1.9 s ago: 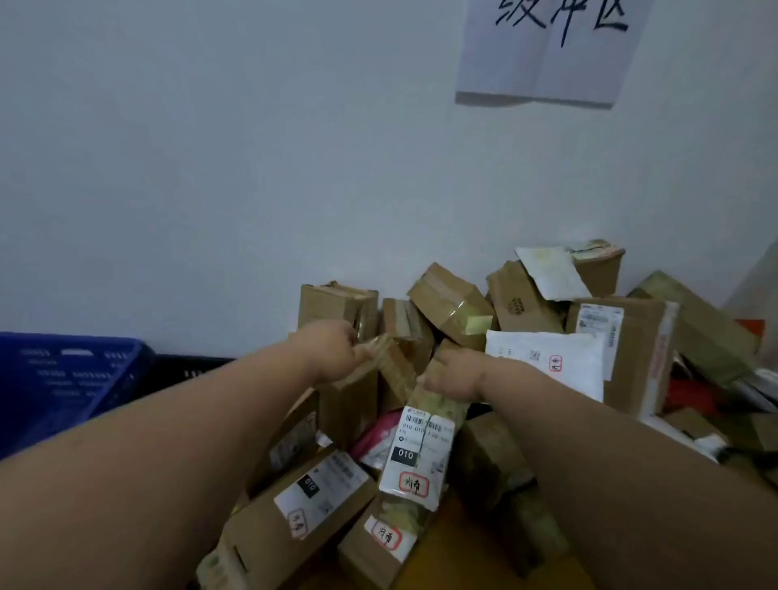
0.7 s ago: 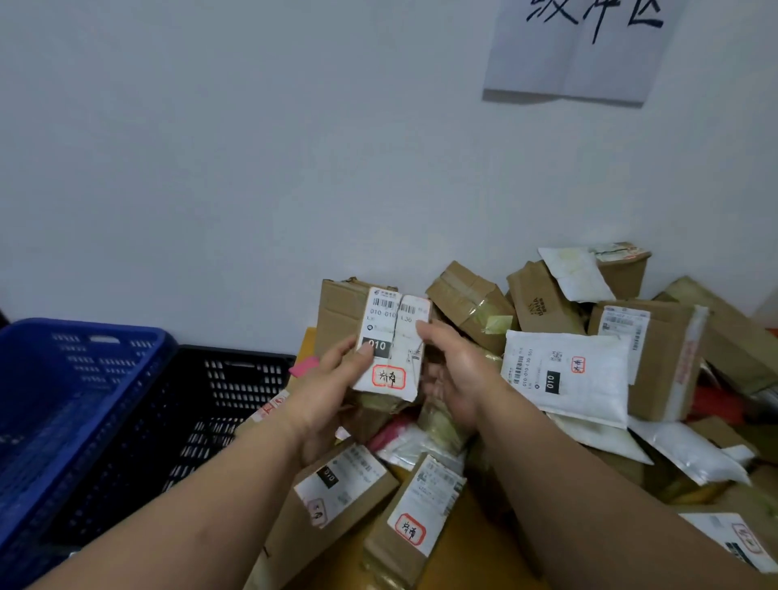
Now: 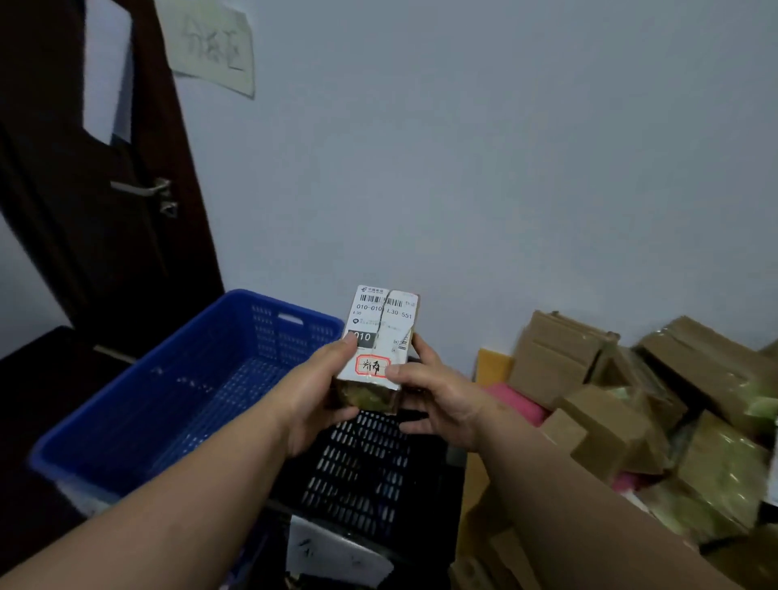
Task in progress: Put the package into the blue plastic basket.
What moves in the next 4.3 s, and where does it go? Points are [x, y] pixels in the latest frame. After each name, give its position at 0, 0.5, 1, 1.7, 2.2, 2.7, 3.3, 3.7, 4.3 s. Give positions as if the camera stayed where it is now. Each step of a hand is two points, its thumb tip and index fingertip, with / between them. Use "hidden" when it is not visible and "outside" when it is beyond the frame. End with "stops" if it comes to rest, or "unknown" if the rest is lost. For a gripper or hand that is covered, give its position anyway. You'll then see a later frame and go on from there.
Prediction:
small yellow-taped box with white label: [378, 344] [256, 360] [179, 339] [231, 346] [243, 359] stops
left hand: [355, 337]/[373, 349] [238, 353]/[252, 366] [156, 331]/[169, 342] [208, 347]/[214, 346] [228, 365]/[236, 357] [230, 370]/[226, 361] [232, 350]/[227, 345] [270, 319]/[273, 314] [398, 413]/[395, 409]
right hand: [382, 375]/[390, 333] [262, 372]/[268, 358] [167, 349]/[202, 345] [223, 358]/[238, 359] [232, 378]/[242, 370] [232, 376]/[232, 370] [259, 354]/[268, 358] [296, 352]/[309, 352] [463, 445]/[460, 441]

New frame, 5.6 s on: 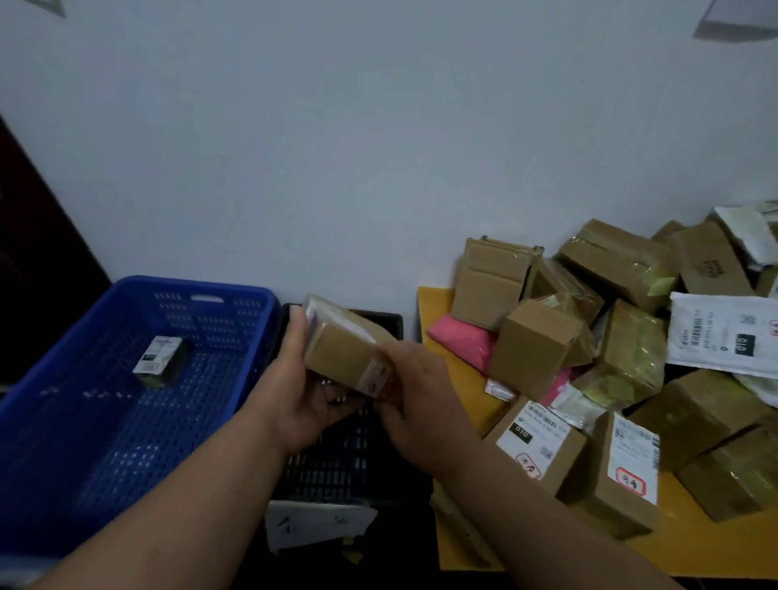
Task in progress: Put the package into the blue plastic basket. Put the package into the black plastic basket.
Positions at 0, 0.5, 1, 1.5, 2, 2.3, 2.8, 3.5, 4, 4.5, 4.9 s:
flat cardboard box with red-printed tape: [348, 347] [230, 313] [162, 313] [161, 360] [170, 364] [187, 378] [197, 373] stops
left hand: [308, 308]/[356, 331] [148, 340]/[176, 314] [61, 339]/[94, 318] [97, 375]/[100, 377] [120, 375]/[129, 372] [140, 394]/[148, 390] [163, 392]/[159, 390] [155, 354]/[149, 349] [210, 336]/[209, 323] [340, 411]/[335, 394] [469, 466]/[450, 449]
right hand: [380, 398]/[375, 348] [273, 329]/[294, 318] [178, 336]/[188, 322] [172, 374]/[181, 369] [183, 382]/[193, 373] [198, 394]/[205, 387] [196, 400]/[203, 390] [184, 351]/[194, 354] [265, 343]/[275, 340] [446, 439]/[442, 438] [555, 503]/[557, 520]

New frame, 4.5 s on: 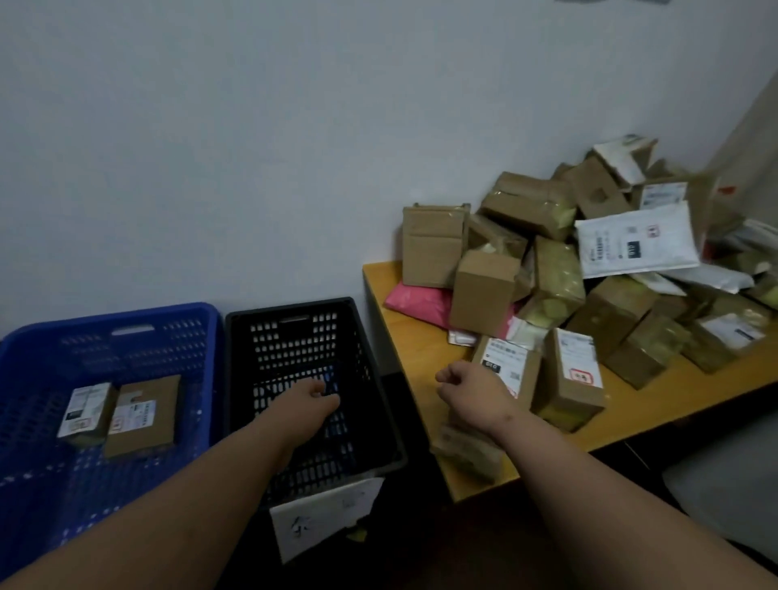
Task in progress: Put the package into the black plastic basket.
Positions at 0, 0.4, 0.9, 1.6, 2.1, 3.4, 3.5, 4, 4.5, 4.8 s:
long cardboard box with 010 label: [504, 373] [504, 373] [504, 385] [470, 405] [381, 409] [142, 454] [126, 465] [114, 438] [144, 422] [141, 413]
left hand: [337, 391]/[323, 379] [460, 404]/[438, 398] [483, 393]/[468, 393] [444, 471]/[439, 435] [336, 486]/[349, 448] [73, 499]/[86, 485] [52, 502]/[67, 490] [49, 465]/[59, 452] [95, 447]/[99, 435] [100, 444]/[98, 435]
right hand: [440, 386]/[436, 386] [534, 411]/[537, 425] [520, 419]/[515, 414] [519, 467]/[501, 436] [419, 473]/[412, 443] [161, 472]/[161, 467] [141, 478]/[142, 476] [126, 450]/[132, 441] [155, 432]/[154, 423] [135, 436]/[144, 424]

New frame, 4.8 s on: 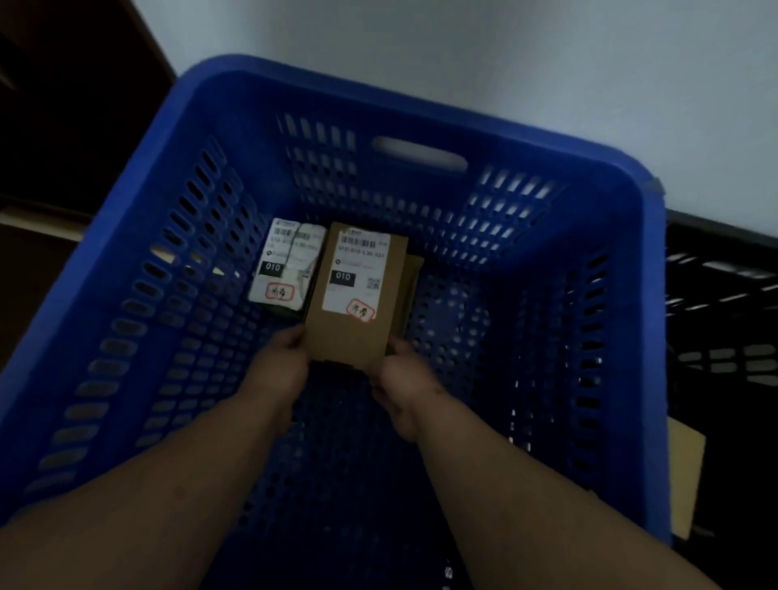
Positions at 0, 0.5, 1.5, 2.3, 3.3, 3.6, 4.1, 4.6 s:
chunky cardboard box with large white label: [684, 477] [684, 477] [674, 462] outside hidden hidden outside [270, 447]
left hand: [311, 353]/[305, 324] [348, 355]/[325, 332] [641, 448]/[608, 428] outside unknown
right hand: [362, 363]/[369, 334] [396, 346]/[390, 333] [645, 441]/[712, 438] outside unknown

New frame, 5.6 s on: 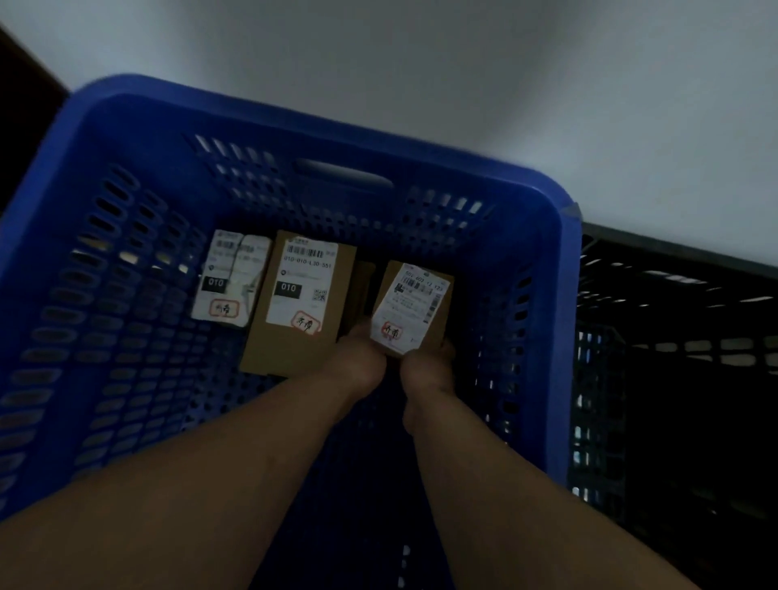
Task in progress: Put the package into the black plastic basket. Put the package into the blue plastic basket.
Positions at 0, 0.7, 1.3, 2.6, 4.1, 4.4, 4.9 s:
worn brown parcel with wraparound label: outside outside outside outside outside [291, 485] [301, 317]
left hand: [376, 344]/[375, 332] [348, 368]/[357, 355] unknown
right hand: [423, 355]/[422, 339] [375, 344]/[385, 337] unknown

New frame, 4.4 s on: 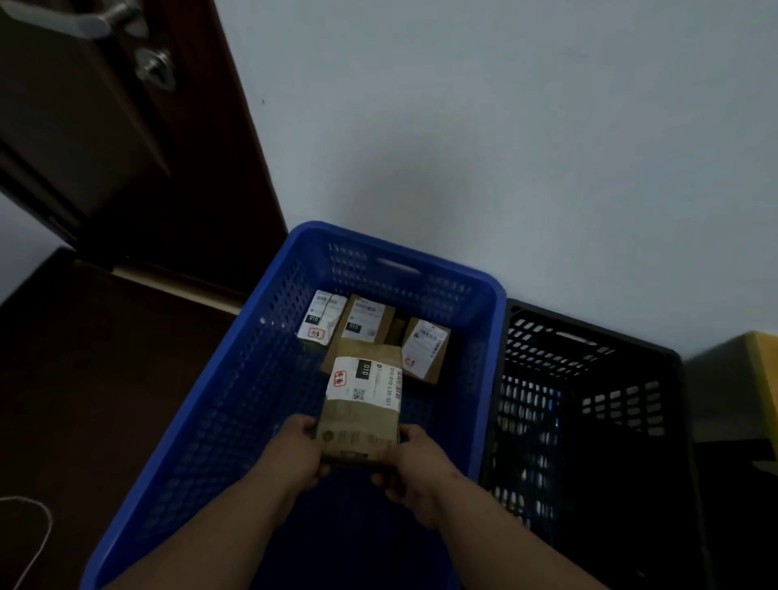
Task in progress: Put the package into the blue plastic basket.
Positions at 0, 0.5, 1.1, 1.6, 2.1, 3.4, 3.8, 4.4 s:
worn brown parcel with wraparound label: [361, 399] [358, 342] [362, 333] stops
left hand: [327, 439]/[327, 425] [323, 375]/[327, 361] [336, 369]/[335, 354] [401, 384]/[384, 361] [544, 558]/[508, 490] outside outside outside
right hand: [382, 452]/[382, 430] [363, 382]/[370, 366] [365, 376]/[372, 367] [453, 379]/[453, 365] outside outside outside outside

